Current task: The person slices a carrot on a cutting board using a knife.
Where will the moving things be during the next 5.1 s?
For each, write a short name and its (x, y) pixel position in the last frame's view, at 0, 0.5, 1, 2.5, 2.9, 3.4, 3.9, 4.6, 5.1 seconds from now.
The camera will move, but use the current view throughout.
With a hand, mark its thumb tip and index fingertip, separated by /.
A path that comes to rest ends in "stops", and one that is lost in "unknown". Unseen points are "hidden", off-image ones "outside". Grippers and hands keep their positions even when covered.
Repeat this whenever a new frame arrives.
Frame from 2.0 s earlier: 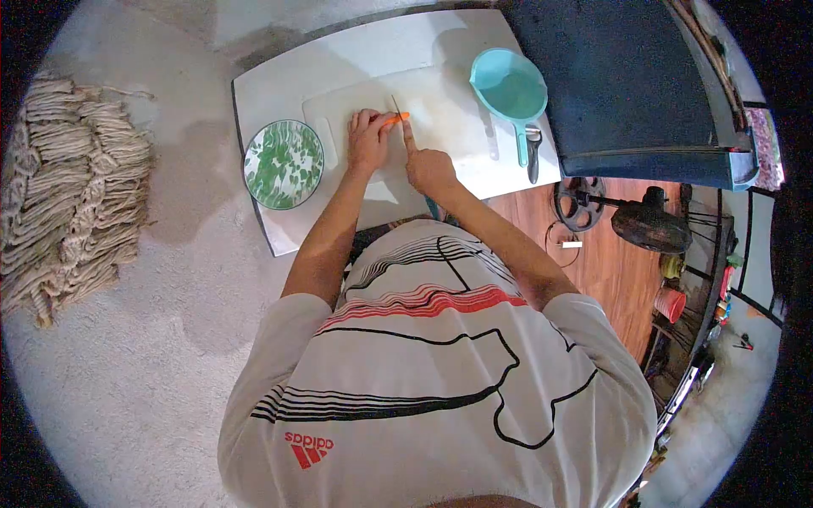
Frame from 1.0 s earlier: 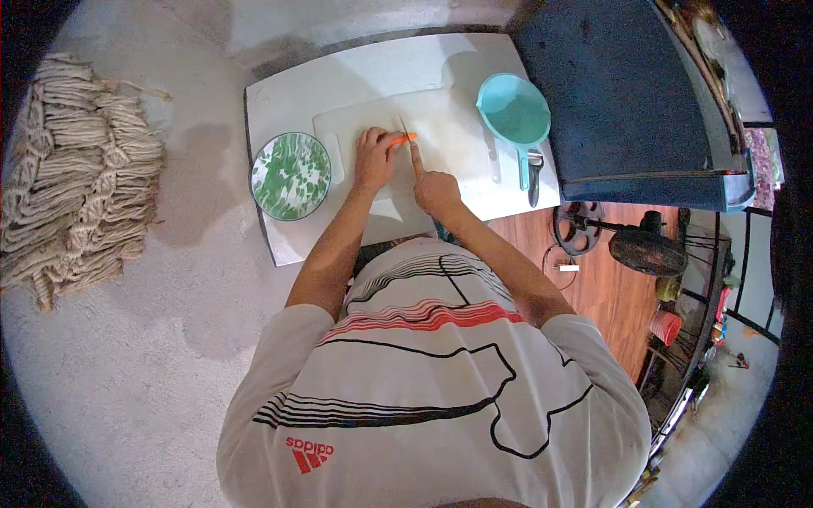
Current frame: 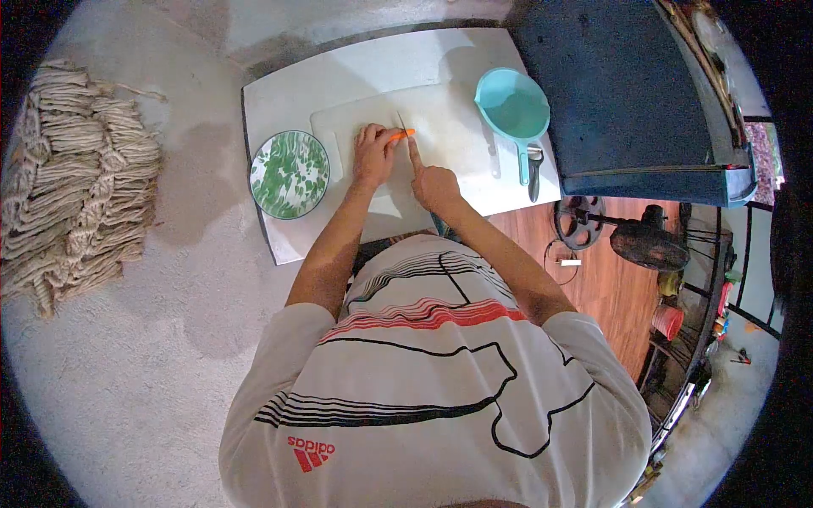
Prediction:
kitchen knife with blue handle: (414, 154) (416, 157) (413, 159) (477, 162) (466, 145) (444, 120) (327, 149) (437, 160) (444, 147)
peeled carrot: (399, 135) (393, 137) (390, 137) (378, 126) (380, 134) (401, 136) (294, 185) (365, 149) (369, 140)
left hand: (394, 141)/(398, 131) (395, 142)/(397, 133) (390, 142)/(390, 133) (382, 132)/(380, 120) (389, 138)/(389, 131) (405, 138)/(404, 126) (301, 180)/(297, 178) (366, 153)/(366, 140) (373, 147)/(371, 132)
right hand: (420, 178)/(415, 139) (423, 182)/(418, 141) (415, 184)/(416, 140) (475, 175)/(487, 148) (466, 161)/(472, 154) (459, 129)/(455, 115) (349, 165)/(350, 156) (437, 173)/(437, 167) (450, 166)/(455, 158)

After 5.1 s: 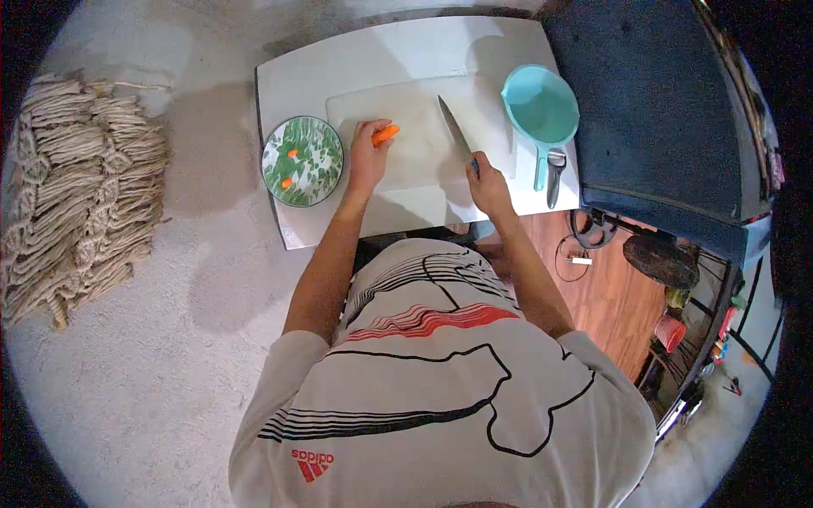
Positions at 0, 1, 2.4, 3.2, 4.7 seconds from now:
kitchen knife with blue handle: (464, 146) (439, 152) (428, 158) (425, 154) (391, 179)
peeled carrot: (385, 133) (404, 131) (405, 136) (406, 136) (304, 191)
left hand: (389, 141)/(388, 126) (410, 134)/(408, 124) (408, 139)/(406, 127) (407, 141)/(404, 127) (320, 184)/(319, 180)
right hand: (468, 167)/(474, 158) (443, 168)/(452, 167) (431, 174)/(440, 170) (427, 175)/(435, 169) (397, 190)/(399, 196)

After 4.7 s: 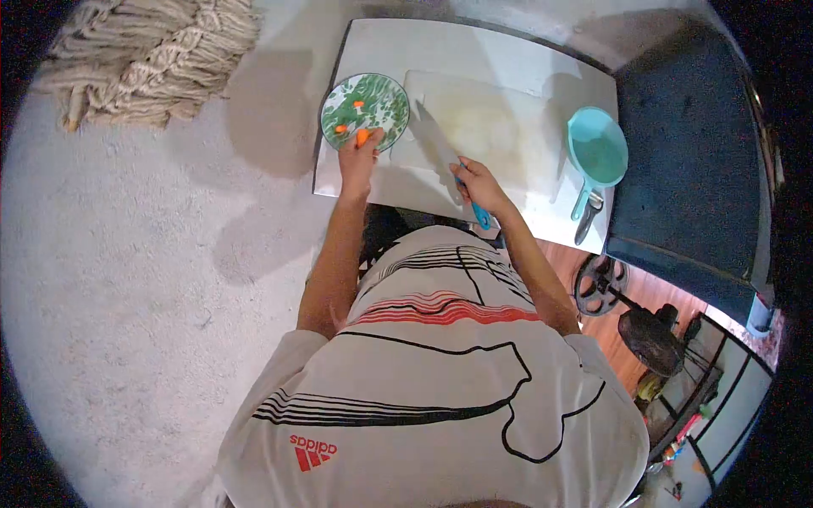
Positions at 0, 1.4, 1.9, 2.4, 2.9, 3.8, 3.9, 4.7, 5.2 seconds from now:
kitchen knife with blue handle: (448, 156) (509, 152) (503, 153) (503, 150) (501, 148) (489, 137) stops
peeled carrot: (362, 136) (472, 121) (472, 114) (474, 113) (482, 114) (475, 116) stops
left hand: (381, 135)/(380, 132) (473, 127)/(475, 118) (471, 114)/(471, 109) (475, 109)/(475, 106) (482, 116)/(480, 110) stops
right hand: (452, 168)/(450, 176) (505, 166)/(509, 165) (497, 168)/(506, 166) (496, 165)/(507, 161) (496, 159)/(507, 158) (488, 150)/(495, 147) (487, 151)/(494, 148) (483, 155)/(491, 152) (481, 156)/(488, 153)

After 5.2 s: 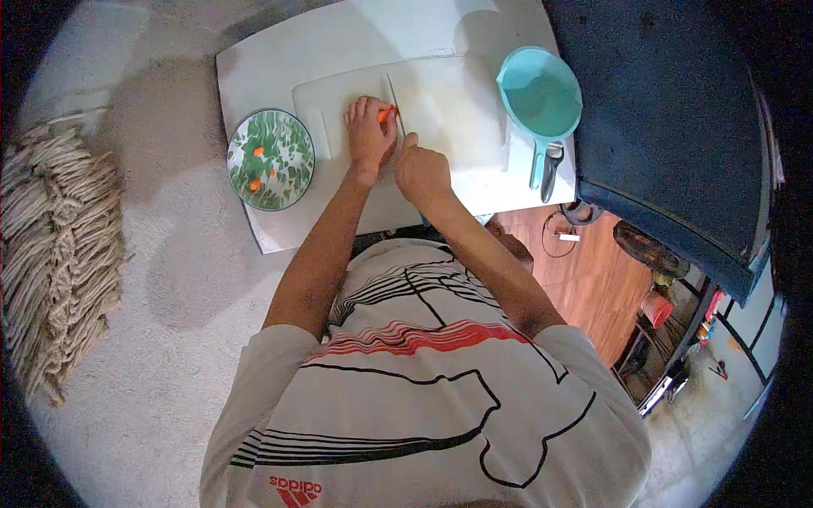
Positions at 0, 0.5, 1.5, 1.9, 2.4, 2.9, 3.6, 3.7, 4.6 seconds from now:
kitchen knife with blue handle: (404, 133) (404, 132) (404, 136) (414, 148) (405, 141) (403, 140) (412, 146) (409, 144) (404, 140)

